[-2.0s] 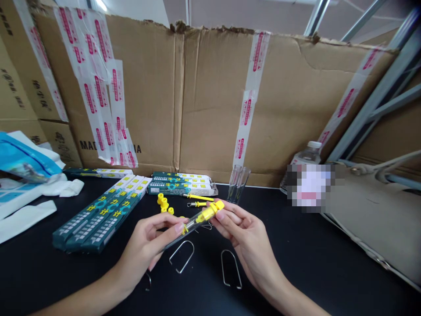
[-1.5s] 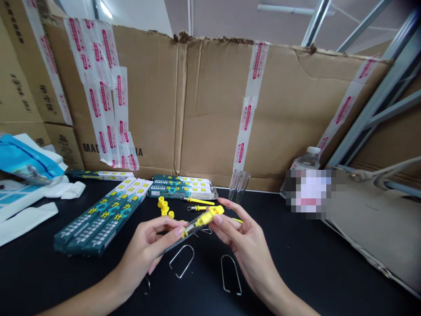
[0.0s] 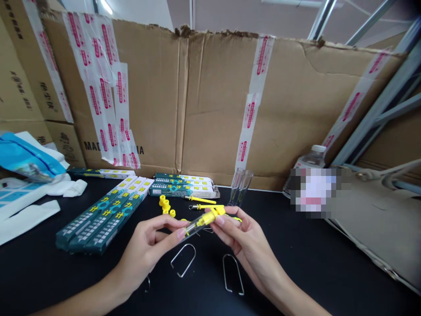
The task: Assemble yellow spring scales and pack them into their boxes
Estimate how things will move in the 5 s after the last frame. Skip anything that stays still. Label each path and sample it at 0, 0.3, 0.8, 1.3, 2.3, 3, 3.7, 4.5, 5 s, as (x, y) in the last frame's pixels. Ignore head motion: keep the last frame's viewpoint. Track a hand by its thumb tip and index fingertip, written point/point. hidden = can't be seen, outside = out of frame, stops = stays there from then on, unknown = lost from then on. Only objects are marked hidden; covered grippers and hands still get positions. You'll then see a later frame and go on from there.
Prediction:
right hand: (220, 216)/(221, 211) (218, 217)/(217, 213) (219, 216)/(215, 199) (218, 217)/(212, 204) (218, 218)/(214, 213) (219, 219)/(223, 219) (218, 218)/(218, 217) (218, 218)/(215, 203) (218, 217)/(215, 201)

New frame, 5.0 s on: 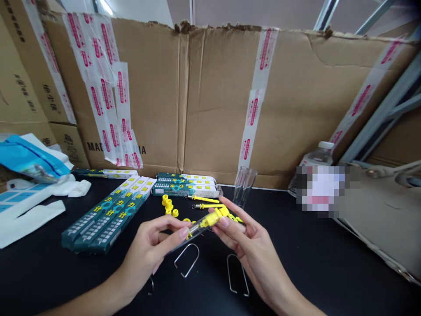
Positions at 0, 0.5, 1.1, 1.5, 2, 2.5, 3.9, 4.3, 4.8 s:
right hand: (222, 217)/(218, 201) (222, 218)/(222, 222) (220, 220)/(220, 217) (221, 220)/(216, 209) (221, 219)/(219, 204) (221, 220)/(226, 223) (221, 218)/(221, 217) (219, 219)/(216, 215) (219, 219)/(216, 210)

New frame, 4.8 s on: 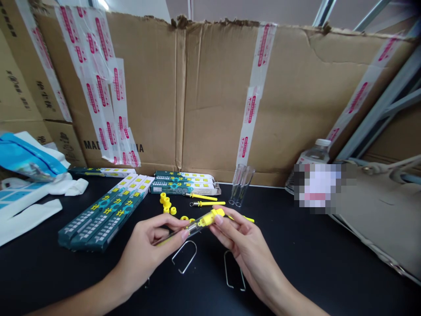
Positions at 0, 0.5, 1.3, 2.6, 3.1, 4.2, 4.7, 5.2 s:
left hand: (189, 233)/(187, 231) (190, 233)/(188, 229) (189, 234)/(186, 232) (192, 233)/(188, 229) (191, 235)/(187, 233) (195, 243)/(187, 235) (195, 235)/(190, 228) (194, 231)/(190, 236)
right hand: (216, 216)/(213, 207) (218, 216)/(215, 206) (218, 216)/(214, 210) (220, 217)/(217, 199) (220, 221)/(215, 210) (223, 221)/(225, 223) (223, 217)/(217, 201) (222, 218)/(217, 202)

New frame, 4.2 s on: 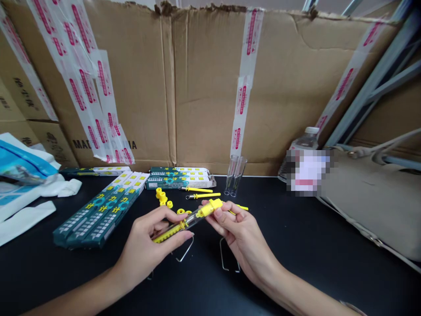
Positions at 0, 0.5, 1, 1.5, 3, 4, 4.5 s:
yellow and clear spring scale: (184, 225) (185, 221) (186, 223) (184, 225) (184, 233) stops
left hand: (190, 233)/(183, 226) (189, 225)/(186, 219) (189, 221)/(186, 227) (191, 227)/(186, 229) (195, 233)/(201, 229) (195, 235)/(199, 228) (195, 236)/(198, 228)
right hand: (215, 209)/(218, 211) (215, 205)/(210, 192) (215, 206)/(210, 193) (212, 207)/(209, 202) (214, 207)/(207, 194) stops

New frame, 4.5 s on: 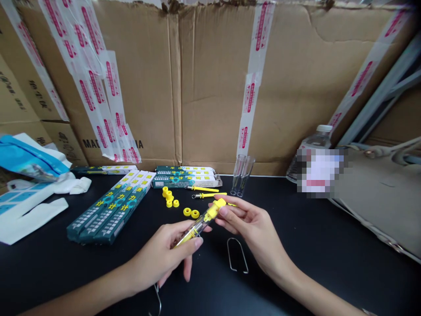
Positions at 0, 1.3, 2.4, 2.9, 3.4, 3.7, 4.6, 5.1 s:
yellow and clear spring scale: (191, 233) (175, 233) (167, 231) (166, 224) (169, 229) (170, 231) (171, 233) (170, 243)
U-shaped metal wire handle: (237, 255) (230, 244) (213, 228) (212, 229) (215, 235) (215, 235) (213, 238) (214, 245)
left hand: (202, 236)/(205, 227) (191, 223)/(195, 216) (195, 230)/(197, 226) (185, 225)/(192, 220) (203, 238)/(195, 229) (201, 238)/(196, 231) (202, 240)/(200, 232) (206, 247)/(203, 244)
right hand: (220, 209)/(215, 197) (228, 229)/(218, 237) (211, 221)/(207, 227) (209, 224)/(199, 219) (220, 234)/(199, 224) (220, 230)/(200, 225) (222, 234)/(202, 226) (224, 237)/(212, 249)

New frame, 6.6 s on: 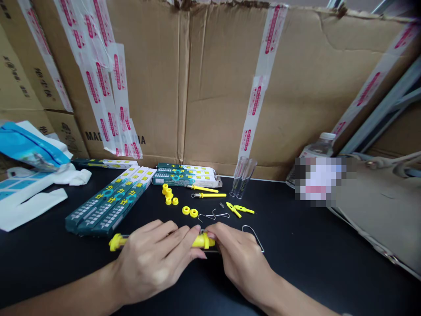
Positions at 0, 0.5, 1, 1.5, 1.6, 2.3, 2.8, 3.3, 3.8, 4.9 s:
yellow and clear spring scale: (164, 241) (167, 241) (168, 229) (173, 227) (173, 228) (173, 233) (171, 237) (171, 237) (166, 231) (168, 231)
U-shaped metal wire handle: (212, 244) (210, 246) (207, 237) (209, 235) (210, 237) (202, 243) (203, 241) (203, 239) stops
left hand: (201, 243)/(202, 229) (201, 250)/(199, 237) (198, 238)/(198, 226) (197, 235)/(203, 215) (199, 238)/(204, 211) (202, 246)/(195, 237) (200, 245)/(194, 237) (199, 242)/(195, 233) (194, 233)/(191, 220) (197, 237)/(194, 224)
right hand: (221, 235)/(208, 245) (221, 241)/(204, 244) (194, 260)/(196, 228) (202, 243)/(202, 226) (202, 243)/(205, 231) (200, 252)/(204, 234) (201, 247)/(205, 240) (201, 240)/(206, 243) (201, 240)/(195, 219) (196, 256)/(197, 220)

